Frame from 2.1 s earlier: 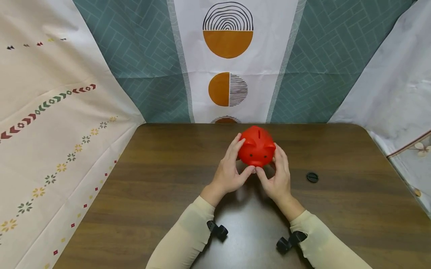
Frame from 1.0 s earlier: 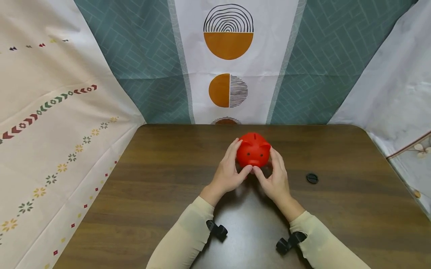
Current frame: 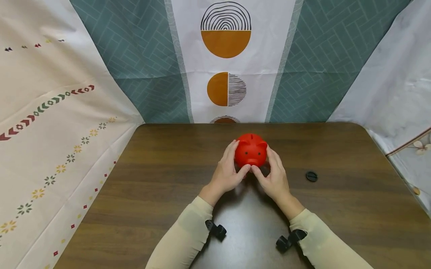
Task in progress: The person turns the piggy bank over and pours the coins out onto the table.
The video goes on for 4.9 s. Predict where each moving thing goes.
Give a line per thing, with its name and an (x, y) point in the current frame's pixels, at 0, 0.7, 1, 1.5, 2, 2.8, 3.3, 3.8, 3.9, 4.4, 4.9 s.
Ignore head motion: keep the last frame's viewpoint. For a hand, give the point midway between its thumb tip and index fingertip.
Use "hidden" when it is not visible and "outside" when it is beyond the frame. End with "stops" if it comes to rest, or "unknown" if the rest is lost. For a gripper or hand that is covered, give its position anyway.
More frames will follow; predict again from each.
red piggy bank: (251, 151) (252, 151) (254, 147) (256, 145) (253, 148) (251, 150) (252, 150) (261, 141) (253, 148) (258, 143) (255, 146)

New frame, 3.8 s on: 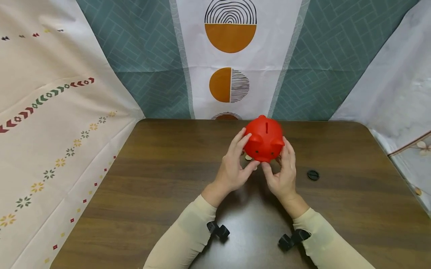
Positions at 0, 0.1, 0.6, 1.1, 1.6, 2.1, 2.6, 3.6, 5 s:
red piggy bank: (264, 139) (256, 146) (261, 141) (258, 144) (258, 144) (256, 145) stops

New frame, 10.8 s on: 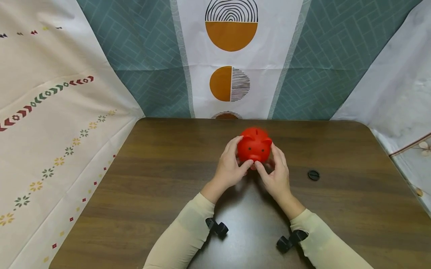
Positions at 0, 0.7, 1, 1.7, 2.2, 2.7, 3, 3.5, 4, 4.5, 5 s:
red piggy bank: (255, 146) (256, 145) (260, 141) (257, 142) (256, 145) (254, 147) (255, 147) (256, 146) (266, 141) (253, 151) (263, 140)
right hand: (261, 153) (262, 153) (267, 151) (265, 152) (263, 154) (261, 153) (263, 152) (262, 153) (270, 153) (260, 154) (269, 152)

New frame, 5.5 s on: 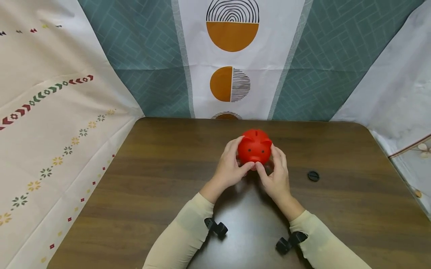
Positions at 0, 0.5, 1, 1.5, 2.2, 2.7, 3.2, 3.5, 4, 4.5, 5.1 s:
red piggy bank: (255, 147) (256, 145) (265, 141) (255, 147) (254, 146) (255, 146) (263, 140) (256, 145) (259, 143) (255, 148) (254, 149)

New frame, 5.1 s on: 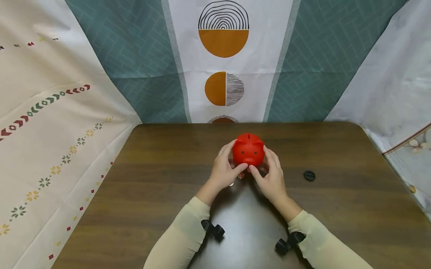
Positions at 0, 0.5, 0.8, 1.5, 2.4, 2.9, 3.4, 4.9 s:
red piggy bank: (249, 151) (257, 142) (251, 147) (250, 149) (251, 148) (260, 142) (250, 151) (252, 149)
right hand: (256, 155) (261, 155) (258, 154) (259, 155) (257, 155) (265, 154) (257, 156) (258, 157)

